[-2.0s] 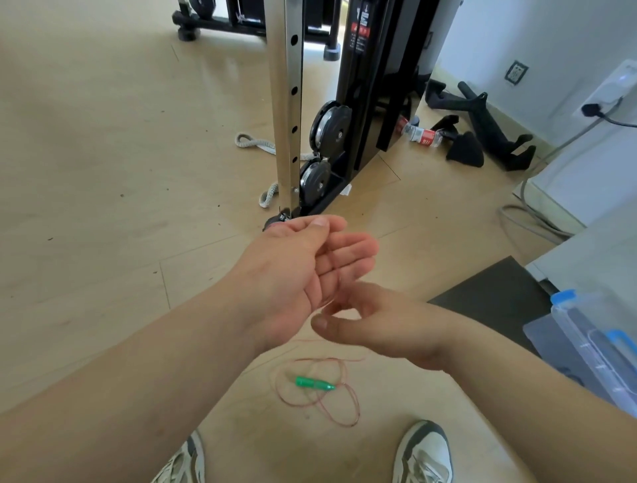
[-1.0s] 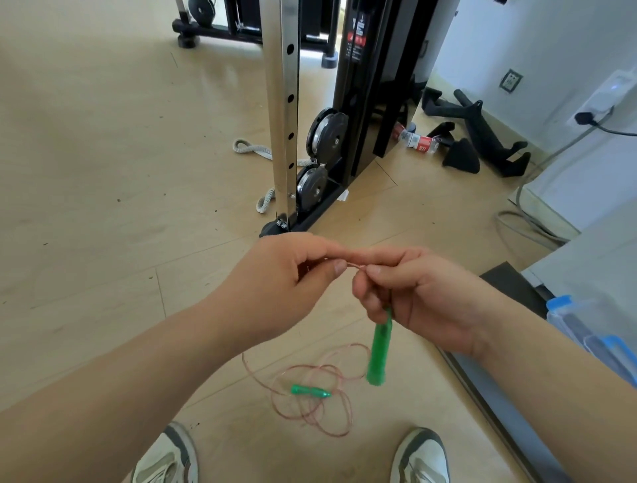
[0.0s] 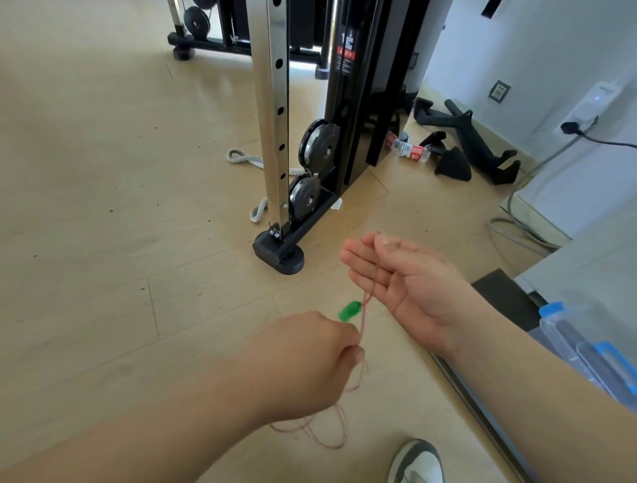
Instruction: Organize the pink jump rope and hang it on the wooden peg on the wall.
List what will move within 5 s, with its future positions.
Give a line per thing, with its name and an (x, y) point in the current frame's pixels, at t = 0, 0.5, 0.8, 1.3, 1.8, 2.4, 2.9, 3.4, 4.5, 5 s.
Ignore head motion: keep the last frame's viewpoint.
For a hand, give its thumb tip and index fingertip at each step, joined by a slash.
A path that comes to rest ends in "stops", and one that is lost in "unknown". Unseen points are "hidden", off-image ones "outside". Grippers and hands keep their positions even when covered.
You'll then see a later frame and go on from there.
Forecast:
pink jump rope with green handles: (360, 334) (324, 362) (339, 338) (319, 361) (355, 318) (328, 337) (305, 378) (374, 317) (342, 312) (372, 311)
left hand: (360, 341)/(340, 361) (313, 248)/(315, 264) (335, 312)/(325, 335) (319, 252)/(320, 266) (350, 334)/(346, 348) (331, 289)/(340, 303) (321, 257)/(319, 269) (363, 343)/(365, 351) (348, 279)/(346, 290) (361, 327)/(353, 342)
right hand: (375, 243)/(358, 245) (336, 284)/(322, 296) (364, 245)/(350, 250) (342, 275)/(327, 291) (379, 240)/(363, 246) (355, 259)/(338, 272) (347, 273)/(330, 292) (369, 257)/(361, 260) (367, 265)/(355, 286) (370, 255)/(359, 274)

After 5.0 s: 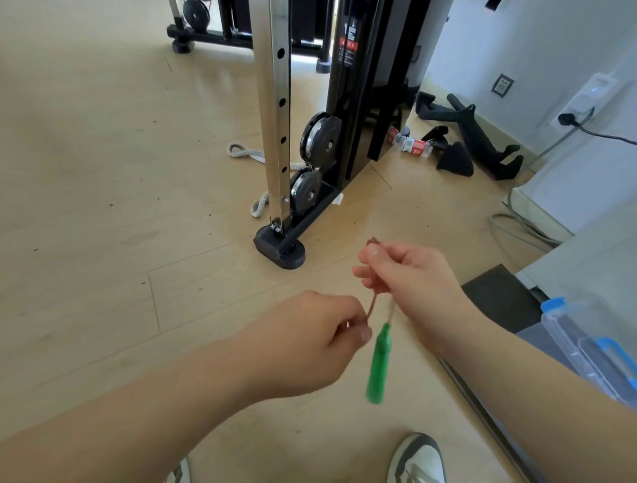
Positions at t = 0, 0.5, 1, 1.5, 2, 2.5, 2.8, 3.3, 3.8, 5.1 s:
pink jump rope with green handles: (375, 304) (343, 316) (369, 287) (345, 309) (361, 301) (335, 299) (337, 281) (351, 275) (326, 295) (335, 312)
left hand: (364, 319)/(356, 334) (318, 247)/(310, 268) (366, 303)/(366, 314) (316, 287)/(334, 300) (361, 314)/(354, 324) (314, 249)/(313, 261) (334, 306)/(330, 324) (345, 276)/(349, 285) (315, 263)/(335, 235) (319, 297)/(338, 295)
right hand: (373, 247)/(362, 266) (347, 264)/(324, 277) (372, 269)/(370, 285) (351, 264)/(334, 277) (356, 258)/(348, 271) (343, 264)/(322, 275) (349, 243)/(333, 251) (352, 264)/(350, 266) (325, 274)/(320, 284) (329, 321)/(337, 313)

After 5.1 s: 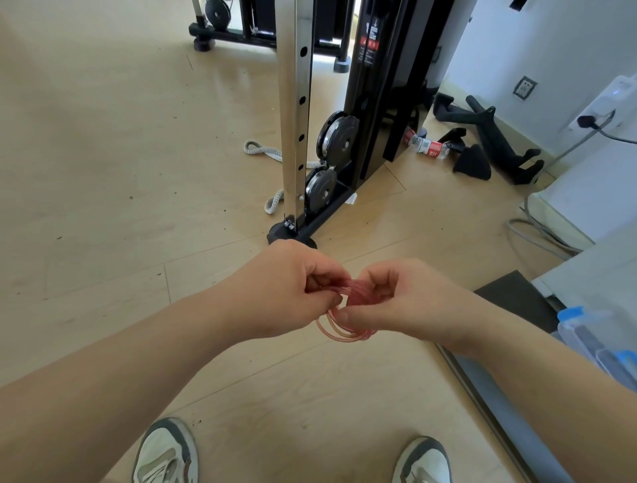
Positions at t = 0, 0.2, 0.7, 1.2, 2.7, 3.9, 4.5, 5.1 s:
pink jump rope with green handles: (350, 309) (349, 310) (341, 298) (344, 292) (367, 273) (333, 307) (332, 325) (357, 260)
left hand: (335, 294)/(354, 292) (339, 288)/(358, 284) (336, 283)/(352, 270) (321, 251)/(335, 254) (346, 324)/(330, 326) (337, 273)/(339, 273) (349, 294)/(348, 255) (340, 265)/(345, 267)
right hand: (345, 318)/(352, 310) (346, 299)/(346, 311) (356, 264)/(352, 297) (345, 267)/(356, 297) (366, 248)/(354, 271) (334, 288)/(331, 303) (340, 308)/(337, 321) (355, 266)/(342, 260)

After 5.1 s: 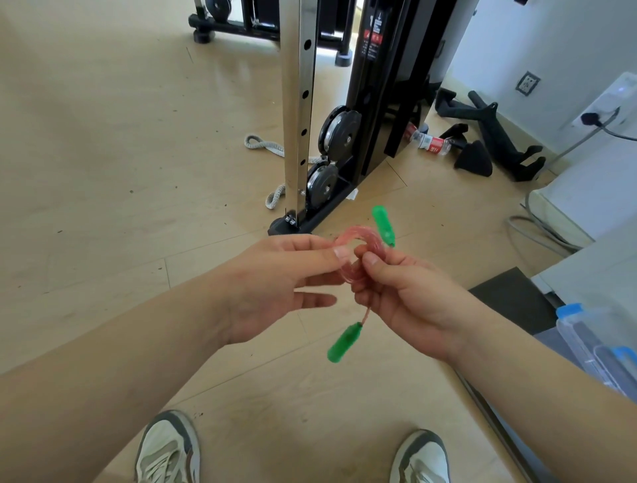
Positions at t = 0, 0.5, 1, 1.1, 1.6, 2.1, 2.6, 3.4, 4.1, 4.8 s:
pink jump rope with green handles: (360, 255) (347, 244) (341, 237) (341, 237) (345, 238) (333, 235) (331, 237) (314, 236) (345, 252) (357, 267)
left hand: (344, 260)/(349, 262) (337, 239)/(349, 240) (330, 230)/(342, 231) (330, 229)/(344, 231) (337, 230)/(348, 231) (322, 230)/(333, 232) (318, 234)/(331, 233) (303, 230)/(314, 238) (339, 253)/(345, 250) (349, 260)/(365, 254)
right hand: (358, 261)/(346, 255) (355, 252)/(336, 253) (347, 282)/(343, 282) (345, 280)/(340, 284) (367, 291)/(355, 261) (314, 311)/(338, 244) (338, 284)/(327, 291) (386, 286)/(364, 275) (384, 246)/(389, 231) (355, 267)/(383, 222)

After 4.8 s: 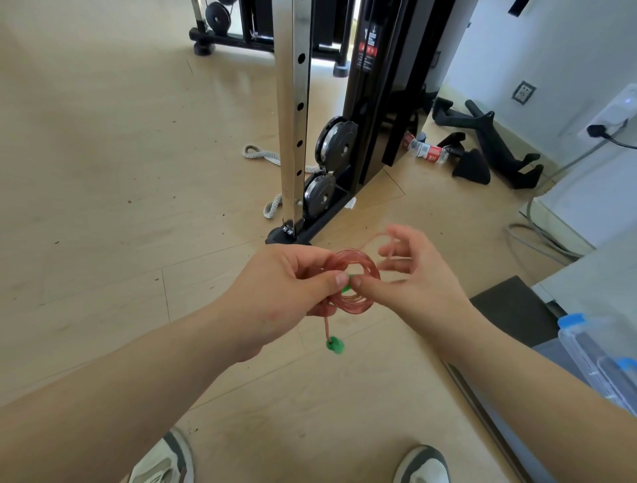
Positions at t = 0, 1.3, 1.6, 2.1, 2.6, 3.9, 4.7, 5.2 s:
pink jump rope with green handles: (351, 282) (344, 299) (350, 298) (369, 278) (369, 288) (366, 274) (369, 276) (361, 248)
left hand: (342, 275)/(358, 269) (333, 282)/(350, 283) (342, 285)/(358, 277) (312, 307)/(317, 319) (302, 256)/(308, 271) (351, 271)/(343, 242) (328, 317)/(342, 260) (355, 245)/(364, 236)
right hand: (349, 281)/(378, 235) (332, 293)/(322, 295) (357, 277)/(340, 294) (380, 253)/(369, 274) (374, 260)/(365, 281) (374, 247)/(359, 257) (377, 252)/(358, 265) (413, 216)/(355, 260)

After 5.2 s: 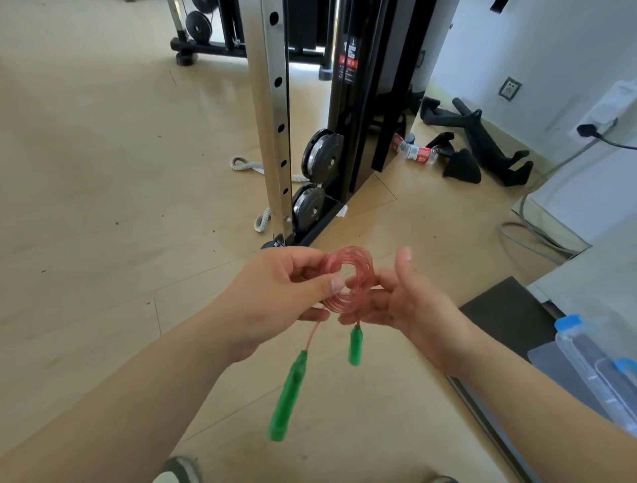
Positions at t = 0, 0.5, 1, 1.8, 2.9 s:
pink jump rope with green handles: (347, 282) (484, 119) hidden hidden outside
left hand: (341, 281)/(349, 270) (487, 87)/(510, 72) unknown
right hand: (398, 247)/(343, 290) (523, 90)/(451, 142) unknown

